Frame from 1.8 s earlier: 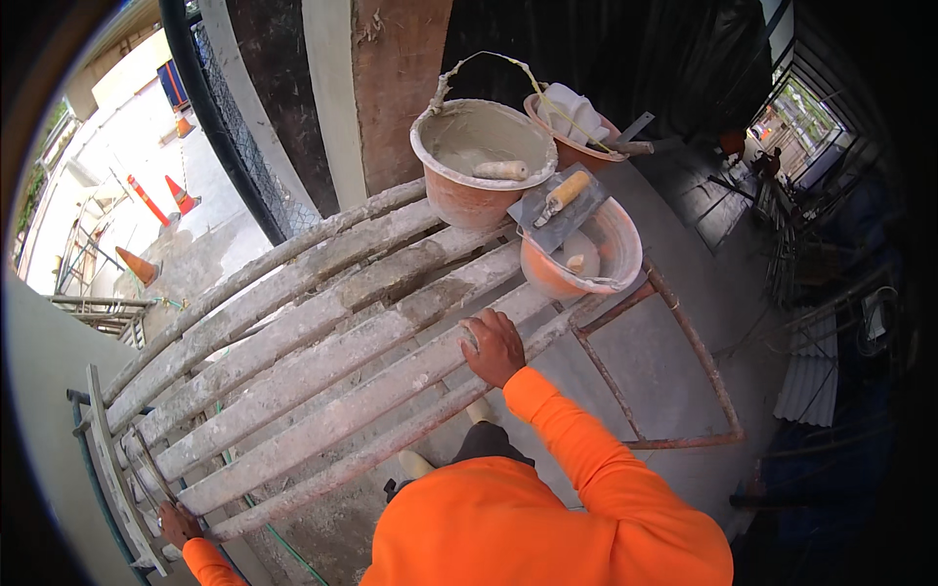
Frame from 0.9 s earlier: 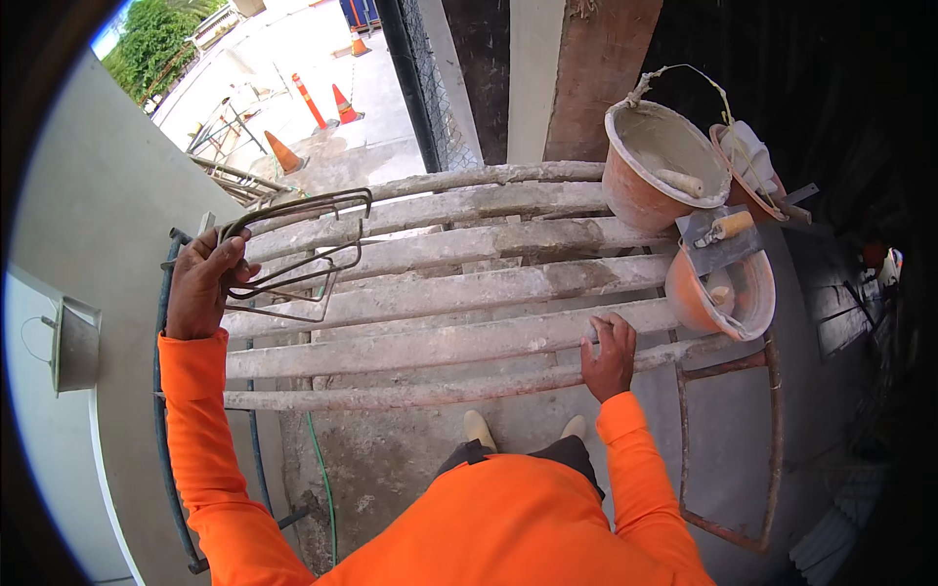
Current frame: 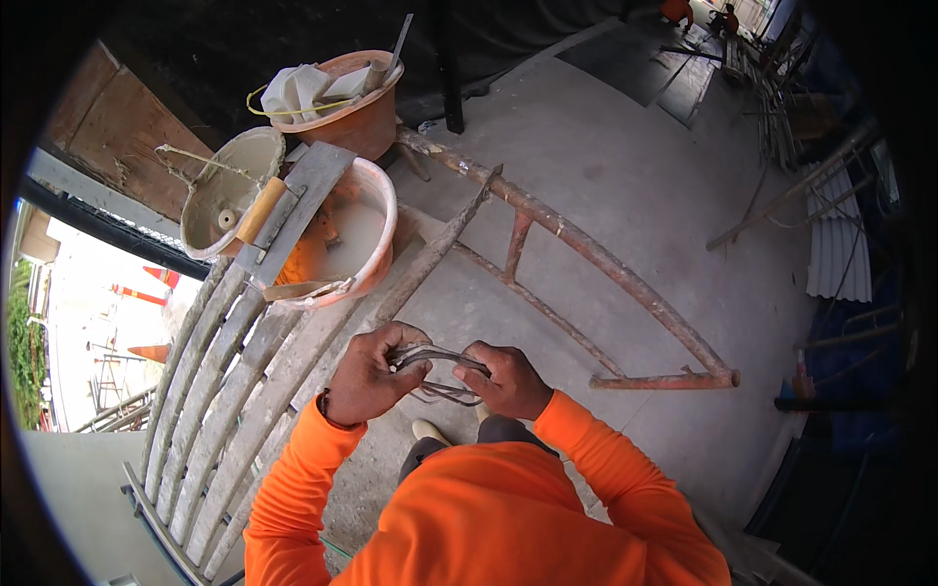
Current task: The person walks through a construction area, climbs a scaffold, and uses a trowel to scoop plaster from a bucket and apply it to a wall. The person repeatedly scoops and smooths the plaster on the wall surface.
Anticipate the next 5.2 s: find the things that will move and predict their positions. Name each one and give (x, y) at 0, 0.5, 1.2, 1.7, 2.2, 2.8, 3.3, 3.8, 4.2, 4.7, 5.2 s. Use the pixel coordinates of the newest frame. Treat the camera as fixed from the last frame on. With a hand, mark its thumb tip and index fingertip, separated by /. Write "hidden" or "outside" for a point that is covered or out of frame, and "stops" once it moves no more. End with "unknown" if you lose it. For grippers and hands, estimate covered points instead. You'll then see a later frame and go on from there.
bundle of bent rebar clamps: (438, 374) (521, 304) (457, 220) (463, 194) (465, 199) (465, 202) (471, 213) stops
left hand: (427, 368)/(424, 350) (433, 384)/(424, 354) (416, 420)/(406, 408) (413, 433)/(405, 425) (414, 424)/(408, 416) (414, 424)/(408, 416) (407, 438)/(397, 438) (410, 456)/(403, 459) (406, 446)/(401, 449) (401, 490)/(400, 493) (389, 499)/(387, 502)
right hand: (458, 372)/(470, 367) (534, 297)/(541, 302) (480, 189)/(480, 197) (495, 185)/(493, 188) (482, 212)/(478, 214) (475, 217)/(476, 222) (531, 231)/(504, 248) (461, 324)/(469, 328) (461, 360)/(463, 354) (308, 441)/(281, 436) (303, 435)/(284, 418)

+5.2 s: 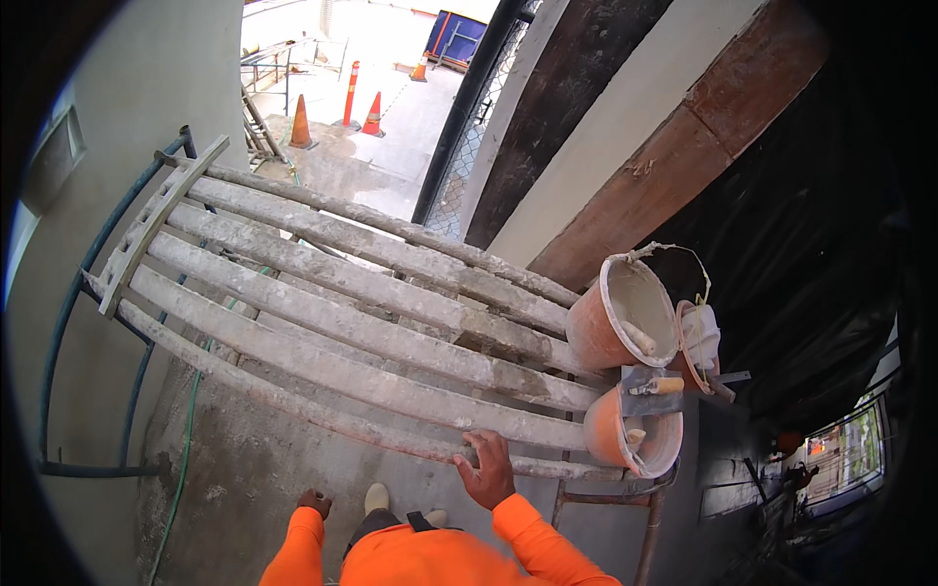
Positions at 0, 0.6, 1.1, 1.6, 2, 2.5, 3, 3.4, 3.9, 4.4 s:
long plaster-covered straightedge: (155, 223) (155, 223) (155, 223) (155, 223) (155, 223) (155, 223) (155, 223) (155, 227) (132, 248) hidden
left hand: (330, 501)/(319, 497) (323, 495)/(312, 490) (319, 490)/(308, 484) (319, 521)/(309, 518) (318, 508)/(307, 503) (325, 549)/(315, 546) (176, 439)/(166, 433) (126, 313)/(110, 297) (103, 345)/(120, 347) unknown
right hand: (458, 460)/(467, 436) (452, 463)/(459, 443) (462, 449)/(472, 431) (454, 446)/(470, 420) (458, 442)/(470, 419) (458, 437)/(469, 416) (468, 434)/(476, 416) (405, 418)/(418, 405) (374, 383)/(388, 378) (227, 254)/(234, 240)

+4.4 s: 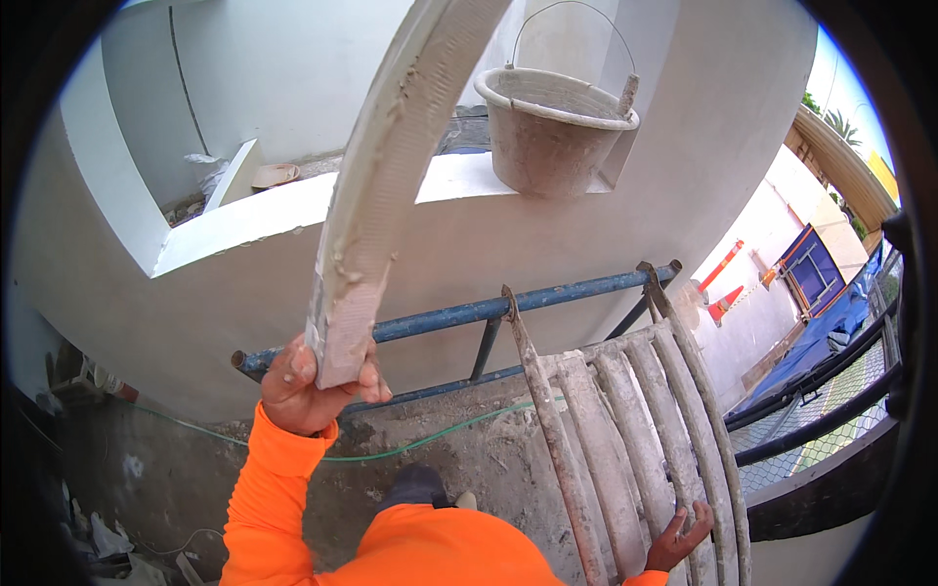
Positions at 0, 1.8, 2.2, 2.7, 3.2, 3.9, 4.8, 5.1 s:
left hand: (297, 357)/(368, 333) (393, 330)/(405, 305) (337, 463)/(339, 447) (426, 454)/(431, 447) (444, 460)/(451, 456) (459, 473)/(464, 465) outside unknown
right hand: (685, 514)/(696, 506) (529, 513)/(551, 506) outside outside outside outside outside outside

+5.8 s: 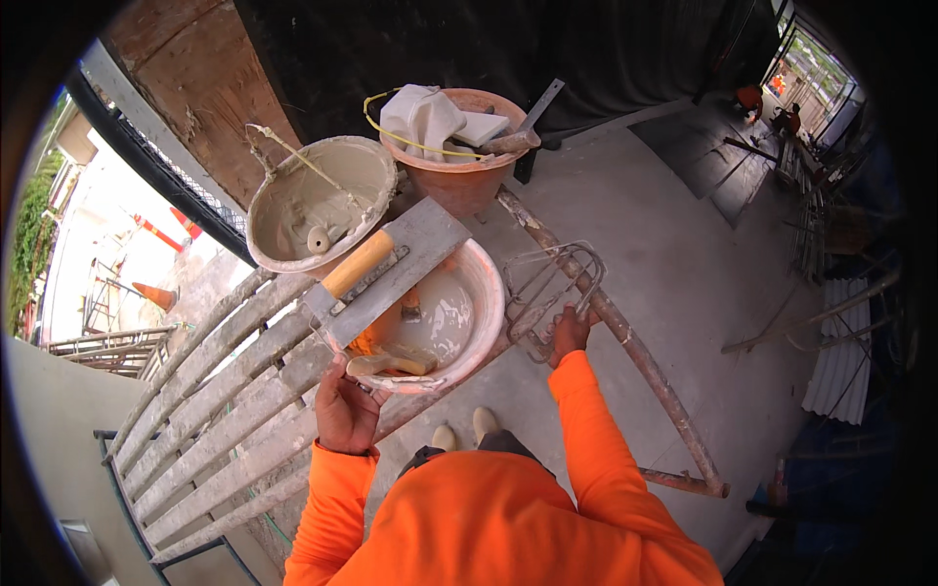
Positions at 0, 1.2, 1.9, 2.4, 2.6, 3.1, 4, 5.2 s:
bundle of bent rebar clamps: (551, 292) (462, 292) stops
orange water bucket with flat trowel on top: (418, 315) (353, 385) (270, 396) (249, 371) stops
left hand: (335, 360)/(357, 342) (259, 419)/(280, 395) (200, 411)/(218, 389) (197, 397)/(207, 375) (208, 409)/(221, 399) (284, 452)/(270, 453) (307, 447)/(297, 446) (392, 501)/(379, 498)
right hand: (568, 305)/(567, 305) (478, 291)/(481, 266) (311, 362)/(311, 343) (290, 320)/(293, 312) (318, 331)/(317, 321) (397, 407)/(385, 373) (396, 406)/(391, 364) (382, 412)/(376, 382)

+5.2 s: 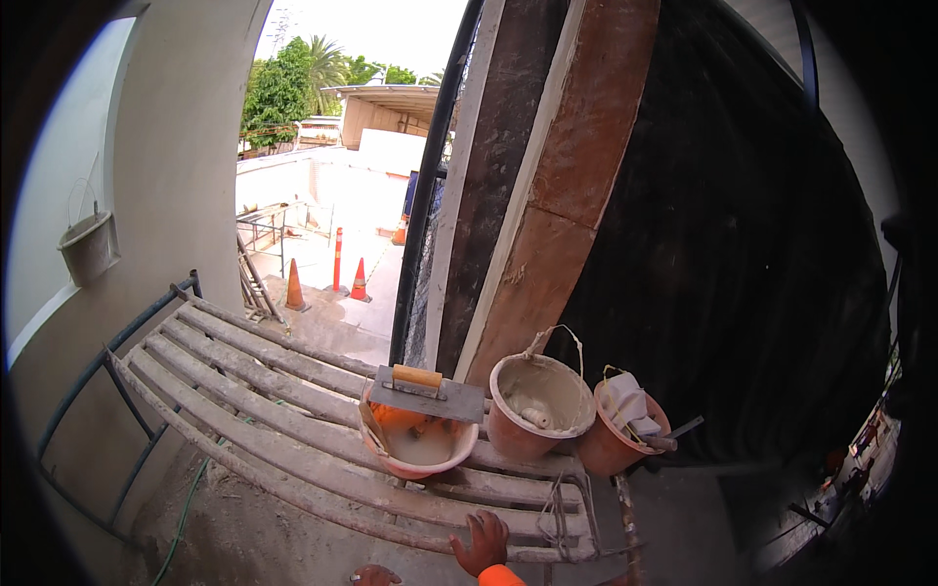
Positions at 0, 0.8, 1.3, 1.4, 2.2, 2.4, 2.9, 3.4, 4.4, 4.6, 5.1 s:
orange water bucket with flat trowel on top: (419, 431) (419, 431) (419, 431) (419, 431) (419, 431) (419, 431) (419, 431) (419, 431) (414, 432) (397, 434) (337, 421)
left hand: outside/(397, 580) outside (293, 572)/(284, 572) (282, 564)/(273, 564) outside outside outside outside (362, 427)/(367, 430) (343, 426)/(349, 429) (279, 419)/(288, 419)
right hand: (452, 538)/(470, 518) (458, 537)/(471, 517) (467, 536)/(476, 517) (469, 535)/(478, 517) outside/(386, 570) outside outside (508, 470)/(517, 469) (593, 422)/(584, 424) (592, 420)/(583, 424) (569, 398)/(588, 399)

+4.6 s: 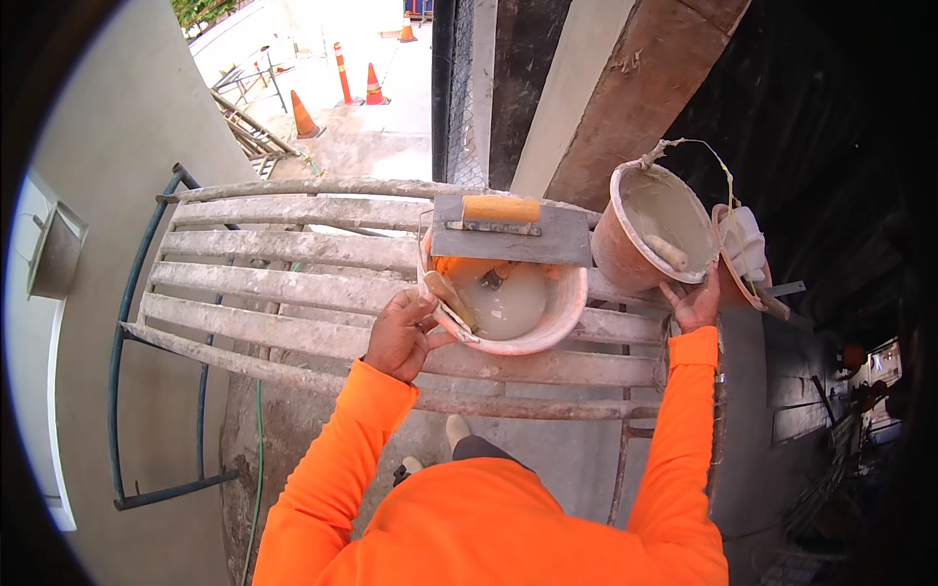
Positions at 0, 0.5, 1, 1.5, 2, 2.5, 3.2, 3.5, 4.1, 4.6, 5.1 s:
orange water bucket with flat trowel on top: (504, 290) (418, 289) (385, 285) (382, 285) (381, 286) (389, 234) (389, 226) stops
plaster bucket with wire handle: (655, 229) (650, 228) (649, 228) (575, 207) (546, 194) (541, 203) stops
left hand: (427, 294)/(434, 294) (336, 312)/(347, 304) (308, 318)/(320, 309) (304, 322)/(316, 310) (300, 330)/(308, 315) (336, 281)/(339, 280) (327, 427)/(322, 422) (336, 532)/(334, 536) (282, 512)/(282, 514) (146, 413)/(142, 411) (132, 375)/(118, 364)
right hand: (716, 262)/(697, 258) (697, 232)/(713, 235) (700, 148)/(696, 162) (639, 102)/(633, 115) (620, 119)/(620, 113) (665, 198)/(668, 186) (389, 411)/(371, 393) (312, 423)/(291, 406) (277, 381)/(257, 354) (274, 383)/(264, 353) (279, 374)/(272, 347)

